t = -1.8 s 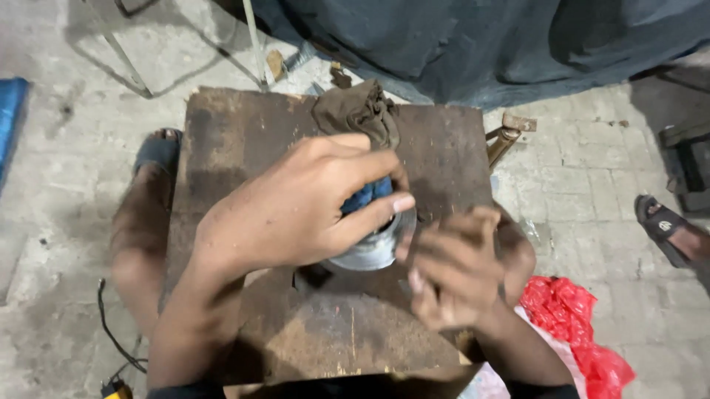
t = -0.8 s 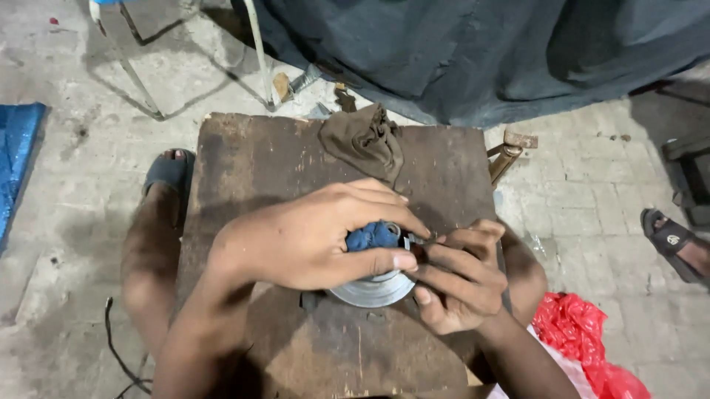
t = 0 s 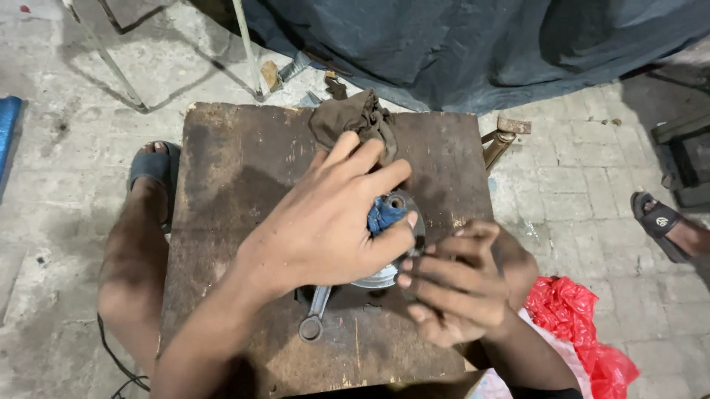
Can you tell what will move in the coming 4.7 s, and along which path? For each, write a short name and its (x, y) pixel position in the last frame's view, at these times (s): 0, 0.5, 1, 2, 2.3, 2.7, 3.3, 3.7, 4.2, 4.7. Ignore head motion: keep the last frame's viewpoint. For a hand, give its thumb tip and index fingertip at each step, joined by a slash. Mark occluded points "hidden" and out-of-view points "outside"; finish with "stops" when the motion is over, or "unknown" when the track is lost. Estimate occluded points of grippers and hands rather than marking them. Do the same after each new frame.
metal crankshaft with connecting rod and blue wrap: (373, 237) (372, 232) (368, 226) (365, 227) (365, 219) (371, 227) (377, 227) (380, 237) stops
small dark piece of sandpaper: (415, 253) (414, 240) (413, 228) (408, 251) (407, 259) (417, 235) (416, 225) hidden hidden hidden
left hand: (408, 226)/(398, 189) (395, 218)/(402, 173) (391, 204)/(386, 179) (388, 201)/(373, 174) (380, 194)/(374, 164) (391, 205)/(382, 177) (401, 214)/(388, 171) (404, 221)/(393, 172) (405, 228)/(396, 175) (404, 230)/(398, 173)
right hand: (441, 264)/(430, 259) (409, 284)/(400, 255) (414, 266)/(406, 238) (408, 294)/(396, 265) (403, 290)/(395, 265) (407, 257)/(415, 250) (411, 268)/(410, 244) (455, 213)/(453, 195) (514, 268)/(506, 248) (511, 250)/(506, 232)

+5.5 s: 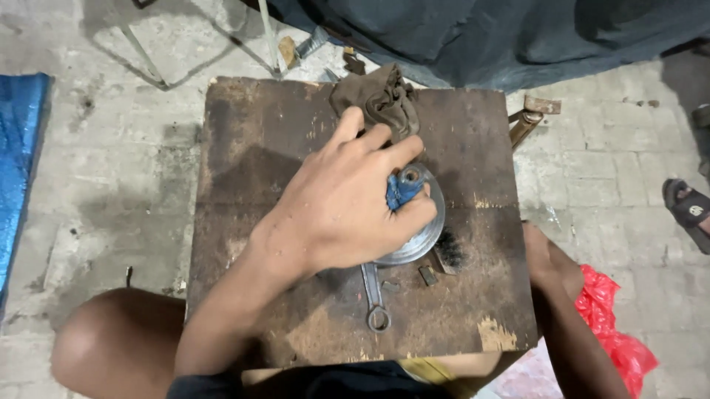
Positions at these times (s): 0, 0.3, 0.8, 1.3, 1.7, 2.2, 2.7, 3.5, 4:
metal crankshaft with connecting rod and blue wrap: (396, 214) (395, 217) (396, 227) (395, 229) (399, 222) (395, 223) (401, 219) (394, 220) (390, 210)
small dark piece of sandpaper: hidden hidden hidden (450, 163) (442, 240) (443, 230) (439, 236) (432, 247) (436, 222)
left hand: (420, 203)/(413, 149) (421, 208)/(413, 155) (423, 227)/(424, 170) (425, 228)/(425, 163) (426, 220)/(422, 160) (423, 219)/(421, 159) (431, 206)/(419, 148) (427, 211)/(397, 135) (419, 190)/(386, 121)
right hand: (545, 195)/(540, 180) (489, 212)/(488, 195) (420, 226)/(410, 196) (446, 174)/(449, 153) (436, 262)/(443, 254) (439, 255)/(440, 247) (451, 238)/(433, 252) (447, 261)/(433, 267) (442, 255)/(433, 242)

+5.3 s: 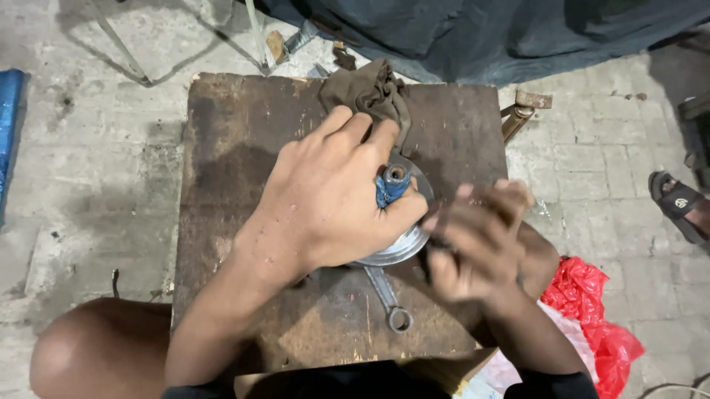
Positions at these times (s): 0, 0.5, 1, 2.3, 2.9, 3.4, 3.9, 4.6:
small dark piece of sandpaper: (430, 218) (421, 224) (418, 239) (412, 238) (418, 241) (412, 247) (431, 231) (416, 253)
right hand: (422, 267)/(416, 237) (420, 266)/(409, 240) (426, 277)/(409, 246) (427, 261)/(408, 242) (425, 271)/(410, 251) (424, 271)/(411, 253) (434, 245)/(428, 235) (427, 268)/(417, 253)

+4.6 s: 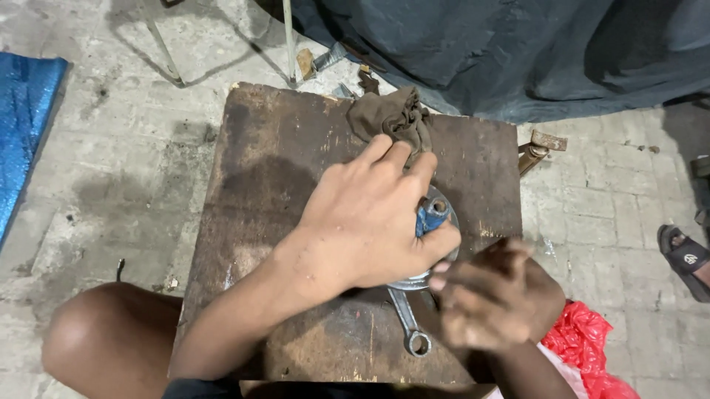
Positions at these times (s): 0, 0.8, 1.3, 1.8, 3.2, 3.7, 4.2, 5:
metal crankshaft with connecting rod and blue wrap: (412, 237) (407, 234) (407, 233) (407, 232) (398, 219) (399, 220) (404, 233) (407, 243)
small dark piece of sandpaper: (438, 274) (434, 271) (436, 271) (455, 243) (440, 243) (436, 234) (464, 235) (437, 281)
left hand: (442, 225)/(413, 165) (436, 224)/(410, 159) (438, 226)/(410, 163) (437, 224)/(412, 157) (413, 194)/(389, 168) (417, 193)/(389, 170) (424, 213)/(402, 173) (429, 245)/(438, 194)
right hand: (447, 290)/(439, 274) (445, 290)/(437, 276) (448, 301)/(436, 271) (451, 282)/(443, 260) (439, 269)/(434, 254) (443, 243)/(437, 243) (463, 250)/(463, 246) (434, 325)/(431, 287)

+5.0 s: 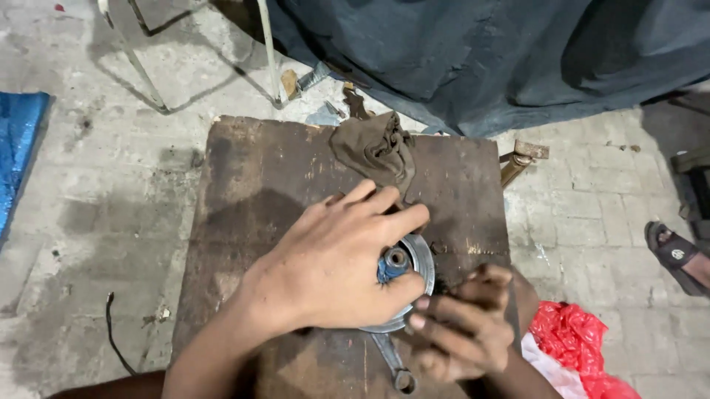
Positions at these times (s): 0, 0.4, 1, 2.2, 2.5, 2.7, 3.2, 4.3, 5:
small dark piece of sandpaper: (419, 310) (434, 283) (434, 278) (442, 269) (443, 270) (442, 266) (435, 269) (424, 288) (435, 283)
left hand: (406, 279)/(414, 225) (411, 282)/(408, 218) (411, 280)/(408, 218) (415, 277)/(409, 218) (414, 277)/(409, 217) (408, 271)/(410, 208) (408, 261)/(406, 205) (408, 265)/(407, 206) (419, 275)/(414, 219)
right hand: (418, 356)/(413, 317) (424, 319)/(425, 301) (430, 323)/(424, 298) (430, 324)/(427, 293) (432, 326)/(425, 292) (432, 316)/(427, 287) (431, 315)/(428, 279) (424, 311)/(425, 293) (428, 311)/(429, 302)

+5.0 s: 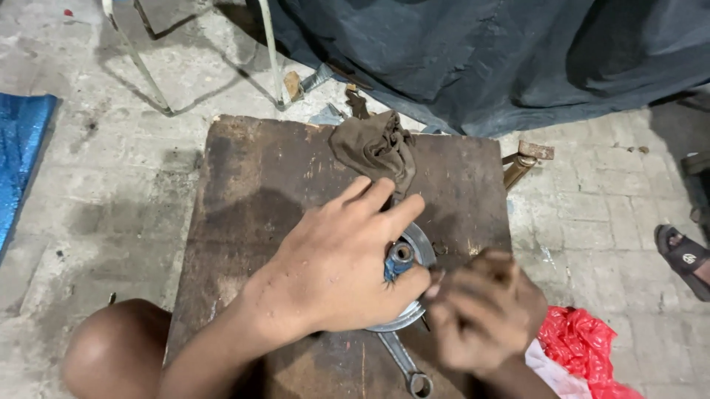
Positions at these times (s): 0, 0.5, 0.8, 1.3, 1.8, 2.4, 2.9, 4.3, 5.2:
metal crankshaft with connecting rod and blue wrap: (388, 275) (387, 272) (391, 272) (387, 274) (389, 277) (389, 278) (392, 280) (399, 282) (401, 288)
small dark piece of sandpaper: (434, 282) (433, 267) (437, 272) (431, 282) (411, 317) (427, 301) (408, 324) (414, 323) (422, 329)
left hand: (416, 273)/(410, 216) (413, 269)/(411, 206) (419, 274)/(417, 212) (415, 276)/(409, 211) (410, 275)/(412, 209) (410, 280)/(410, 219) (412, 278)/(415, 215) (421, 278)/(425, 214) (423, 286)/(425, 225)
right hand: (426, 310)/(427, 301) (434, 306)/(430, 298) (434, 308)/(429, 296) (439, 319)/(434, 315) (423, 329)/(412, 317) (435, 332)/(413, 306) (433, 341)/(409, 321) (433, 348)/(418, 322) (435, 349)/(422, 324)

